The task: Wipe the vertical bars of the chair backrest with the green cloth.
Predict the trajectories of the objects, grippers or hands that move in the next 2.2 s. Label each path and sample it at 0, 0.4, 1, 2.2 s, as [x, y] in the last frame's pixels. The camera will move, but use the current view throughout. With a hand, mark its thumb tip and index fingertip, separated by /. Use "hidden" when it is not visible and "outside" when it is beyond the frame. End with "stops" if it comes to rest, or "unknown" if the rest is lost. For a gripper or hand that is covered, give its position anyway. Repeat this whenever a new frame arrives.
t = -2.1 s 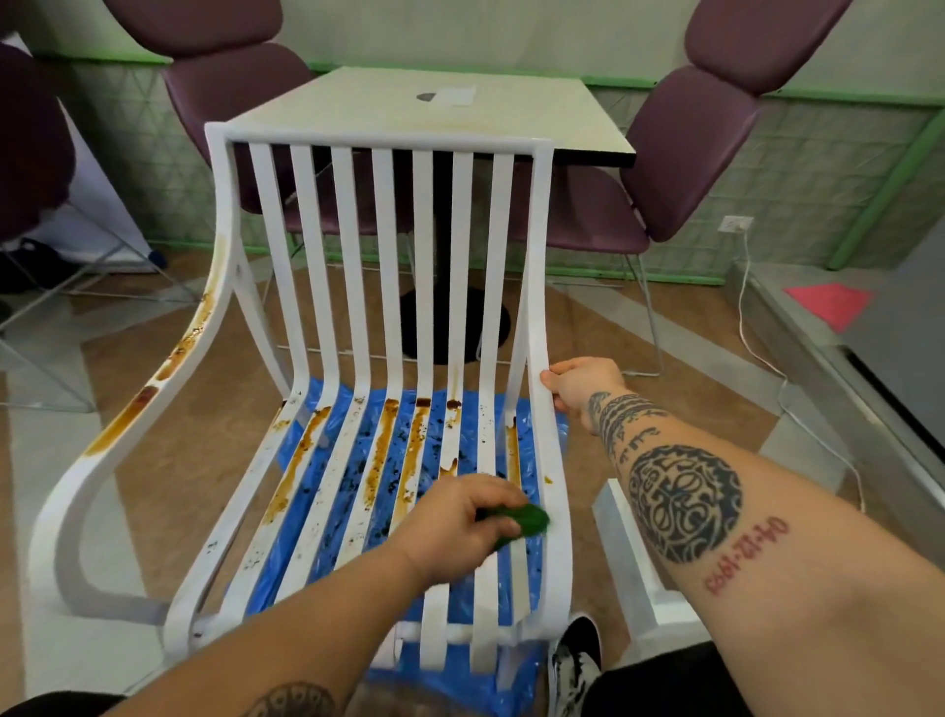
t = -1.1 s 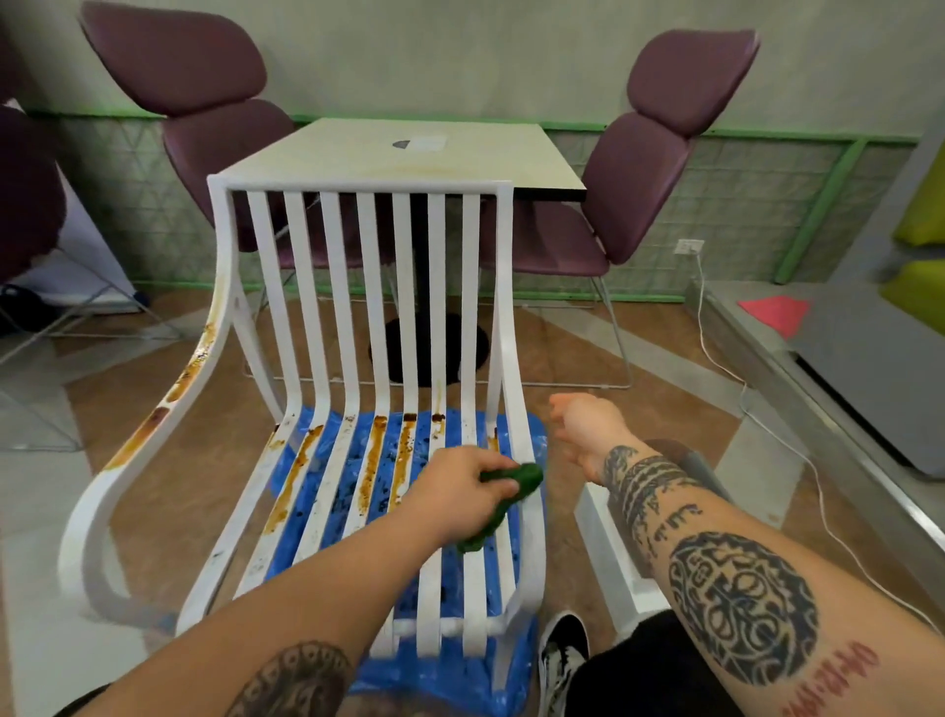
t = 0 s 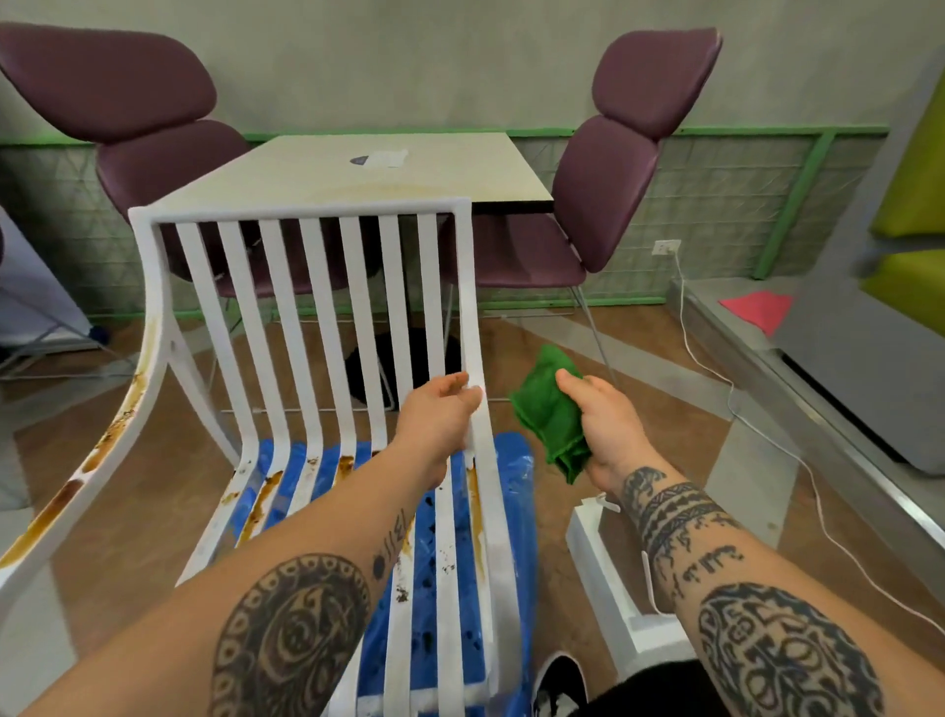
green cloth: [552, 409] [505, 385] [493, 425] [457, 388]
left hand: [477, 384]/[467, 373] [474, 393]/[451, 365] [474, 411]/[438, 369] [444, 348]/[445, 352]
right hand: [554, 374]/[546, 384] [512, 363]/[511, 349] [507, 427]/[486, 412] [457, 369]/[452, 354]

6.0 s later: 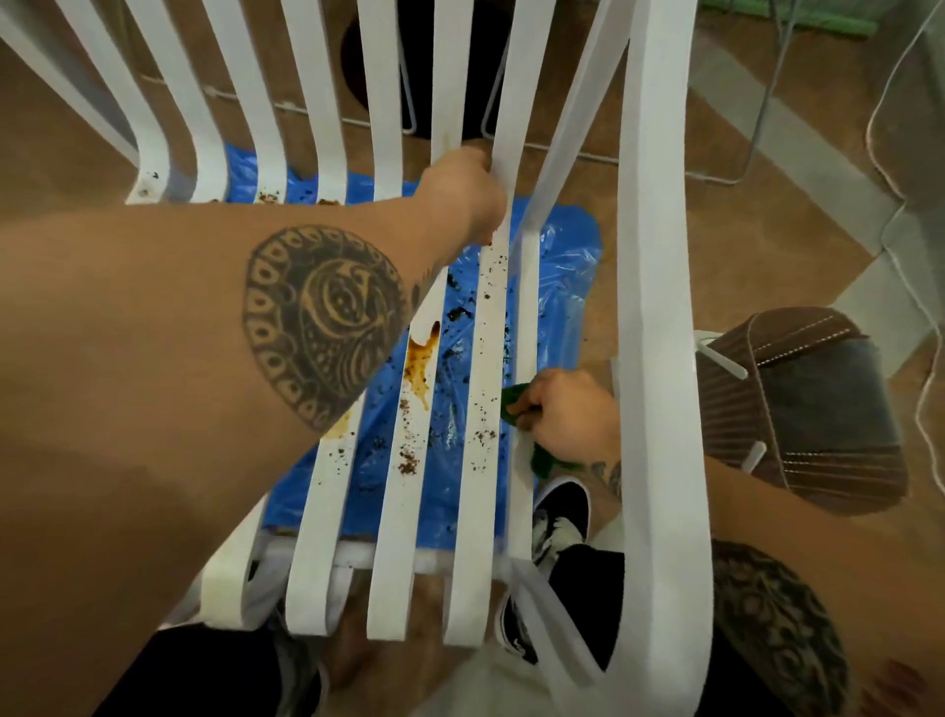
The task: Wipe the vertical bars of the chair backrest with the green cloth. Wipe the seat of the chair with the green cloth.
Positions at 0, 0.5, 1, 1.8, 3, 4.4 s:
green cloth: hidden hidden [557, 547] hidden hidden [594, 238]

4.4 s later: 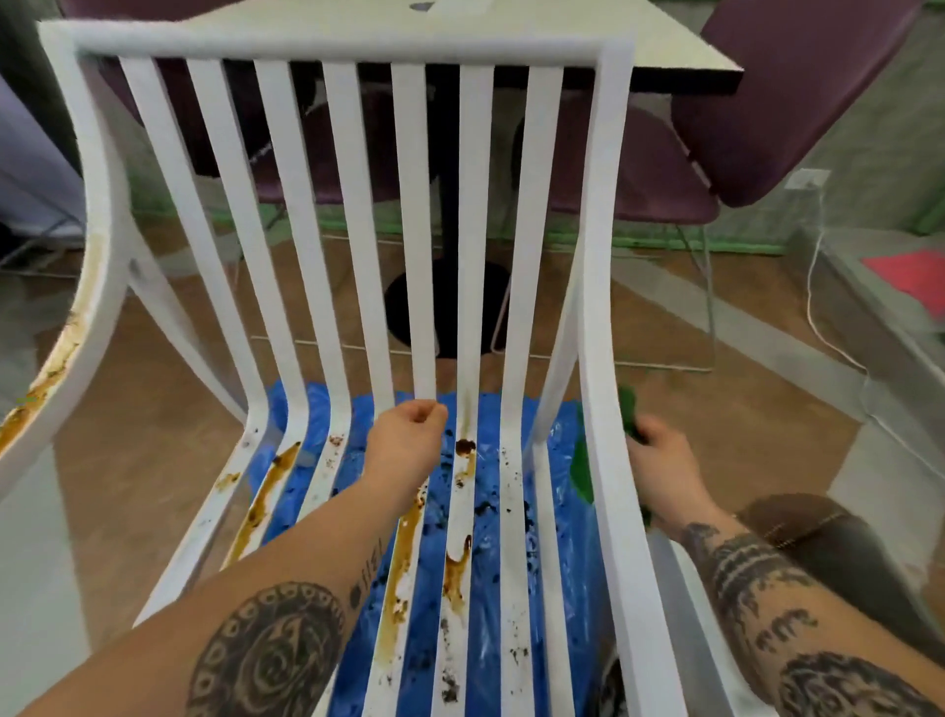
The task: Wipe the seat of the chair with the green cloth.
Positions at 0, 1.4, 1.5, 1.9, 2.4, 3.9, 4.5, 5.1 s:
green cloth: [585, 466] [525, 486] [518, 491] [537, 519] [536, 614] [573, 663] [545, 640] [389, 587]
left hand: [443, 402]/[440, 400] [456, 421]/[450, 401] [453, 431]/[450, 410] [441, 459]/[462, 439] [457, 535]/[470, 512] [497, 634]/[504, 578] [540, 587]/[522, 586] [386, 514]/[384, 494]
right hand: [607, 422]/[601, 431] [531, 455]/[522, 458] [529, 467]/[512, 459] [535, 490]/[522, 487] [522, 571]/[518, 576] [566, 624]/[550, 614] [595, 577]/[559, 567] [618, 463]/[610, 429]

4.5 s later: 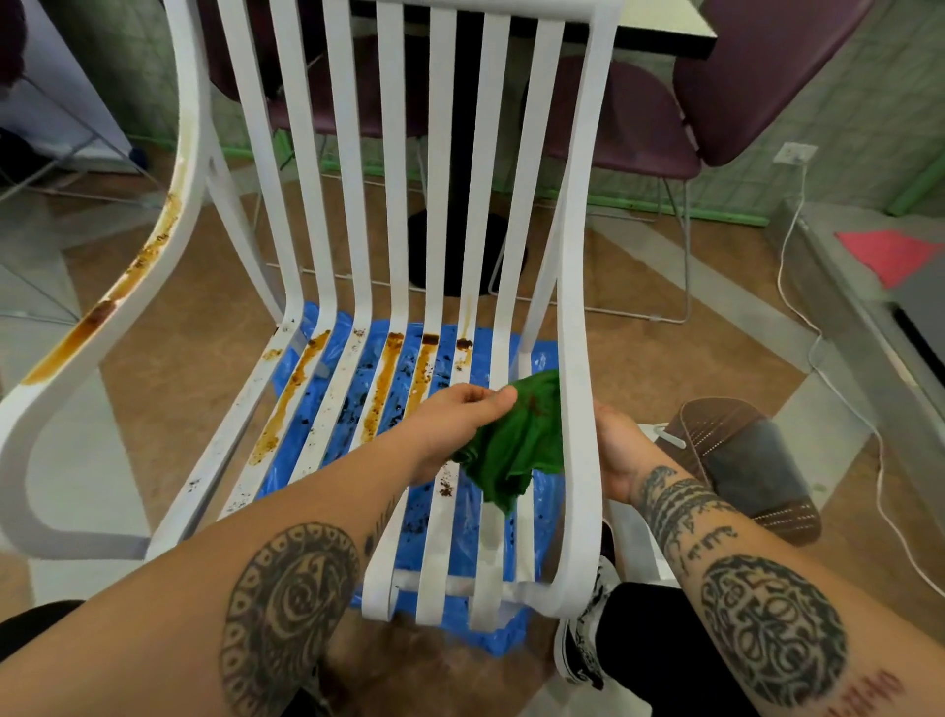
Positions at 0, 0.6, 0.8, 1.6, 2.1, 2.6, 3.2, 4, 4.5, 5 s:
green cloth: [517, 436] [418, 373] [407, 374] [393, 389] [378, 357] [487, 258] [461, 324] [476, 360] [457, 369] [465, 375]
left hand: [516, 394]/[504, 407] [419, 324]/[418, 314] [403, 319]/[411, 311] [377, 328]/[392, 363] [361, 282]/[374, 293] [397, 286]/[402, 289] [429, 258]/[434, 274] [417, 284]/[418, 284] [403, 297]/[406, 292] [400, 343]/[414, 322]
right hand: [555, 395]/[530, 397] [573, 299]/[572, 284] [457, 306]/[455, 290] [429, 325]/[382, 331] [366, 293]/[368, 306] [484, 265]/[490, 249] [479, 329]/[465, 310] [481, 338]/[462, 335] [475, 360]/[447, 352] [471, 363]/[464, 355]

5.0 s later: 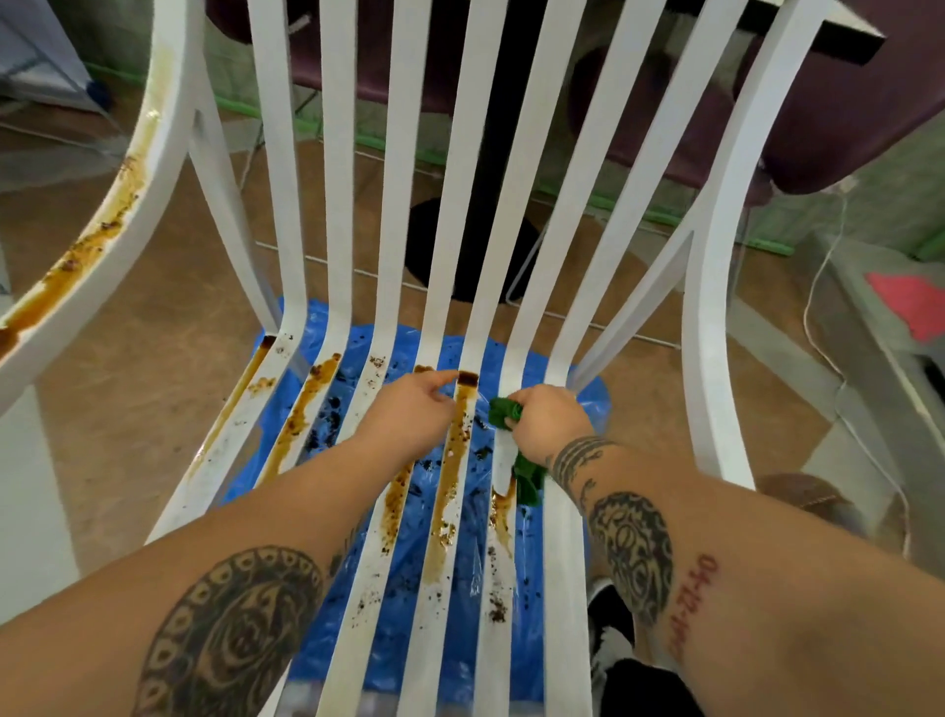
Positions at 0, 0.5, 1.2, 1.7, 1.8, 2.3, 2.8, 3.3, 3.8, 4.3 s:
green cloth: [512, 432] [511, 481] [501, 475] [502, 537] [492, 533] [504, 652] outside outside [490, 577] [503, 396]
left hand: [440, 393]/[456, 362] [389, 492]/[368, 477] [358, 555]/[361, 553] [362, 552]/[359, 564] [358, 553]/[357, 561] [350, 553]/[353, 562] [349, 561]/[345, 579] [371, 531]/[361, 526] [414, 448]/[413, 420] [440, 379]/[445, 356]
right hand: [523, 419]/[511, 404] [515, 453]/[518, 456] [536, 494]/[506, 451] [517, 507]/[513, 486] [500, 526]/[500, 486] [504, 607]/[494, 584] [508, 689]/[484, 652] [488, 702]/[478, 678] [523, 554]/[496, 533] [532, 382]/[516, 366]

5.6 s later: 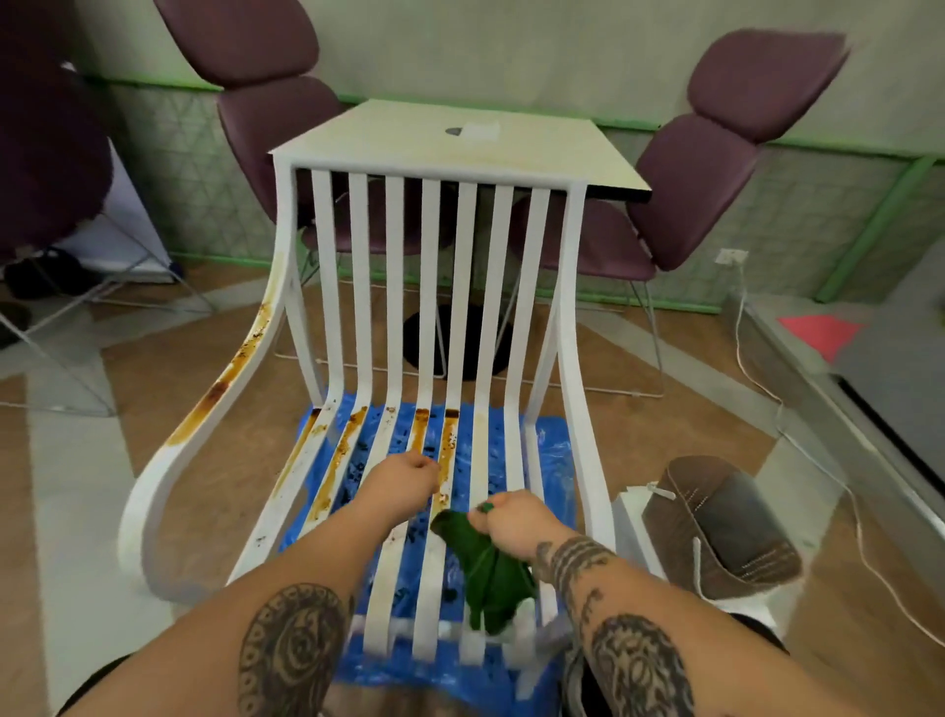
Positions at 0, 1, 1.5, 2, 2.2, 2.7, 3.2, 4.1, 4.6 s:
green cloth: [484, 569] [468, 431] [479, 388] [472, 370] [461, 380] [490, 442] [481, 405] [479, 438] [468, 507]
left hand: [431, 463]/[440, 473] [478, 372]/[465, 356] [436, 427]/[443, 370] [459, 348]/[459, 360] [450, 358]/[460, 371] [400, 424]/[403, 424] [412, 438]/[404, 430] [406, 467]/[394, 455] [429, 513]/[410, 493]
right hand: [469, 514]/[477, 531] [487, 359]/[483, 370] [523, 333]/[507, 355] [486, 331]/[486, 336] [469, 349]/[471, 349] [490, 425]/[502, 431] [480, 400]/[489, 398] [477, 435]/[488, 430] [472, 515]/[477, 507]

